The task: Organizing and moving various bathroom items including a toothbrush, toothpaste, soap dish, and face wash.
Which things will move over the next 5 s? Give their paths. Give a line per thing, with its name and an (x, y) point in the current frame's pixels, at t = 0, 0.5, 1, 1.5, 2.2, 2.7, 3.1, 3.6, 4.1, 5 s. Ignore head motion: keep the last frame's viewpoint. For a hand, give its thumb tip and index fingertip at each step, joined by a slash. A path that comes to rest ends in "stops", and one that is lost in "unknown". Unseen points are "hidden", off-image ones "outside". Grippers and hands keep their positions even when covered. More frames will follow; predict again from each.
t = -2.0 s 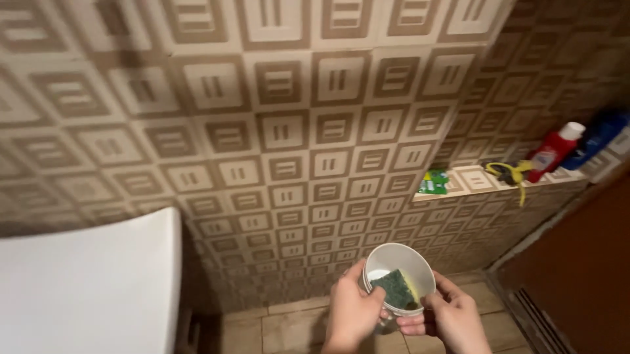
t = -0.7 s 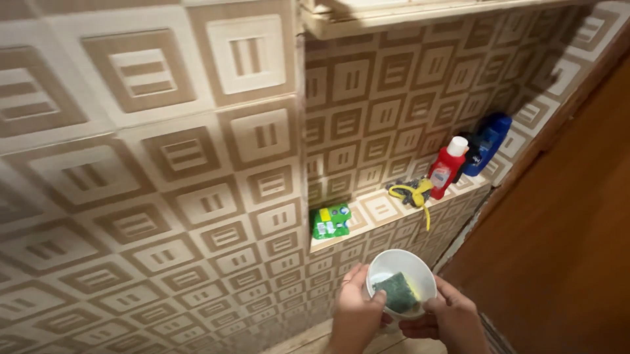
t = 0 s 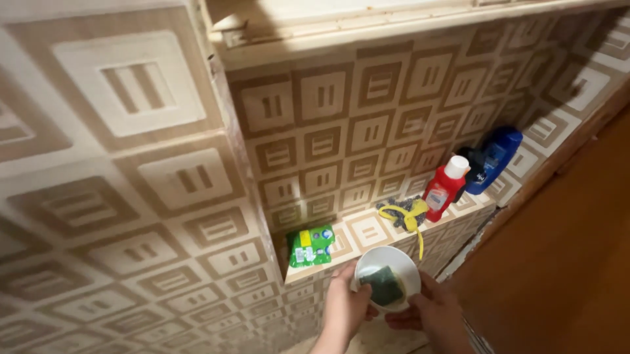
white plastic cup with sponge: (387, 280) (377, 246) (377, 227) (368, 216) (365, 215) (371, 212) (371, 215) (371, 215) (371, 215) hidden
left hand: (367, 287)/(364, 261) (358, 248)/(356, 228) (361, 227)/(359, 213) (354, 217)/(353, 205) (356, 214)/(342, 204) (371, 225)/(354, 205) (359, 244)/(338, 215) (298, 298)/(271, 269) outside outside
right hand: (411, 296)/(410, 271) (400, 260)/(399, 240) (396, 233)/(391, 217) (390, 223)/(380, 207) (383, 215)/(383, 203) (390, 219)/(393, 199) (378, 228)/(381, 200) (324, 272)/(323, 239) outside/(229, 318) outside/(94, 351)

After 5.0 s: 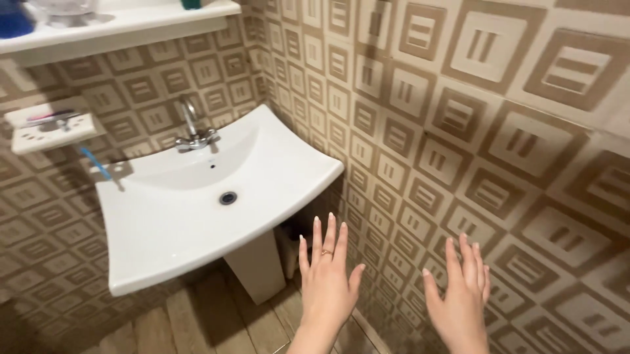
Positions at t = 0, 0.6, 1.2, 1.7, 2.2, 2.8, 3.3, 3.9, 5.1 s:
blue and white toothbrush: (87, 153) (87, 153) (87, 153) (87, 153) (87, 153) (87, 153) (87, 153) (87, 153) (69, 120)
left hand: (359, 268)/(341, 226) (327, 253)/(301, 219) (248, 235)/(221, 206) (182, 224)/(156, 193) (157, 198)/(132, 173) (139, 165)/(114, 154) (108, 153)/(80, 141) (76, 132)/(53, 116) (42, 88)/(29, 86)
right hand: (427, 272)/(451, 241) (391, 240)/(405, 206) (323, 218)/(332, 183) (269, 206)/(278, 174) (238, 181)/(242, 153) (210, 146)/(207, 127) (181, 142)/(177, 128) (129, 135)/(128, 121) (93, 128)/(90, 116)

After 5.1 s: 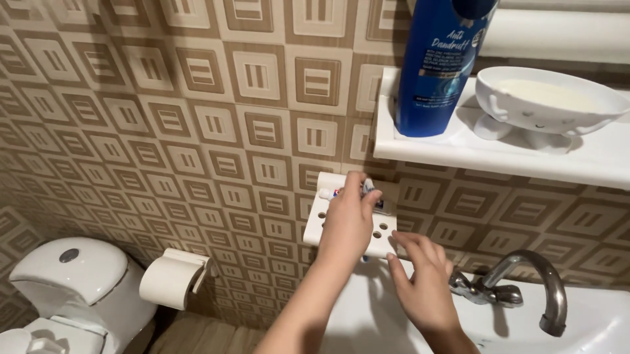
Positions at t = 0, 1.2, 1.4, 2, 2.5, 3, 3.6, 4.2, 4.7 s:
blue and white toothbrush: (366, 218) (406, 244) (426, 255) (464, 325) outside outside hidden hidden hidden
left hand: (376, 191)/(364, 179) (350, 225)/(347, 211) (366, 241)/(362, 223) (393, 312)/(389, 269) outside/(472, 348) outside unknown
right hand: (390, 258)/(395, 235) (471, 277)/(467, 259) (501, 292)/(500, 271) outside outside unknown

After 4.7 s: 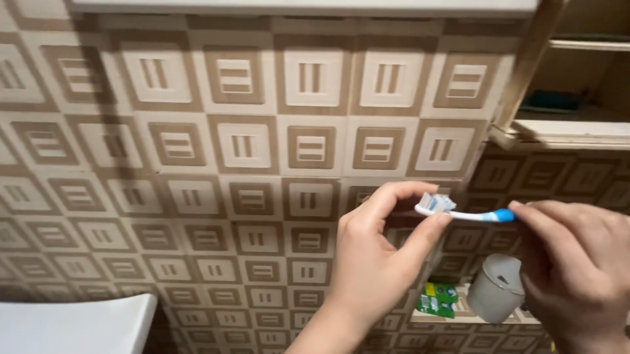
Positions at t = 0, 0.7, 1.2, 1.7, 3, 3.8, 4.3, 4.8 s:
blue and white toothbrush: (500, 215) (620, 134) (576, 114) (544, 117) (585, 113) hidden hidden hidden
left hand: (443, 216)/(435, 191) (584, 178)/(588, 135) (602, 157)/(567, 120) (587, 134)/(517, 121) (571, 143)/(572, 92) (359, 152)/(341, 96) (134, 237)/(47, 167) outside
right hand: (524, 221)/(516, 211) (620, 148)/(622, 131) (588, 127)/(583, 112) (557, 122)/(555, 108) (592, 124)/(607, 83) (416, 146)/(435, 89) (232, 195)/(223, 132) (18, 268)/outside

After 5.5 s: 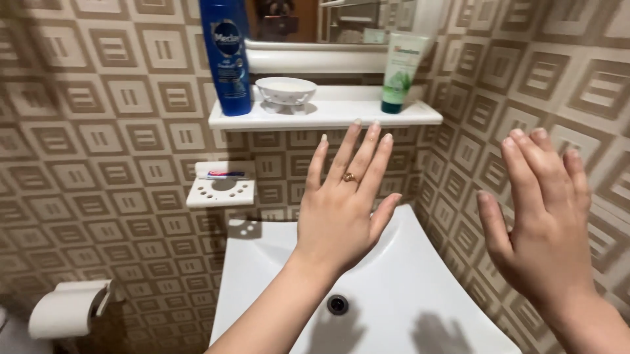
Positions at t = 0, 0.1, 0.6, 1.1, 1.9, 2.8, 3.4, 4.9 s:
small Colgate toothpaste tube: (222, 174) (222, 174) (222, 174) (226, 172) (230, 170) (245, 168) (280, 172) outside
left hand: (396, 197)/(388, 138) (381, 192)/(367, 138) (318, 187)/(304, 146) (248, 164)/(242, 140) (219, 177)/(226, 170) (235, 173)/(238, 166) (272, 179)/(277, 166) outside
right hand: (482, 195)/(508, 142) (466, 192)/(488, 141) (393, 183)/(401, 143) (338, 171)/(342, 137) (274, 174)/(276, 147) (273, 182)/(275, 157) (298, 182)/(293, 165) outside

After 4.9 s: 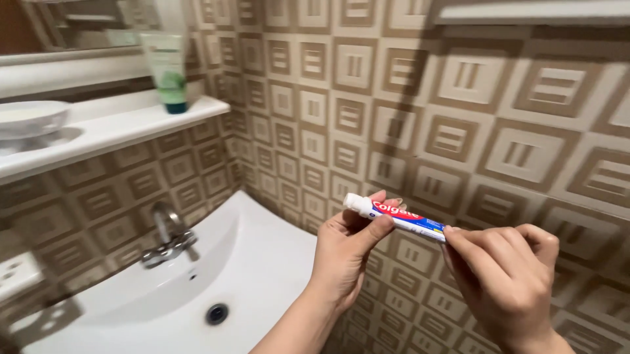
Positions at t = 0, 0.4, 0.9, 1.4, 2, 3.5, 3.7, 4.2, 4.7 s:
small Colgate toothpaste tube: (397, 216) (478, 207) (567, 228) outside outside outside outside outside outside
left hand: (386, 219)/(384, 195) (474, 209)/(476, 189) (564, 237)/(569, 222) outside outside outside outside outside outside
right hand: (444, 240)/(451, 232) (518, 242)/(531, 230) (606, 259)/(616, 246) outside outside outside outside outside outside

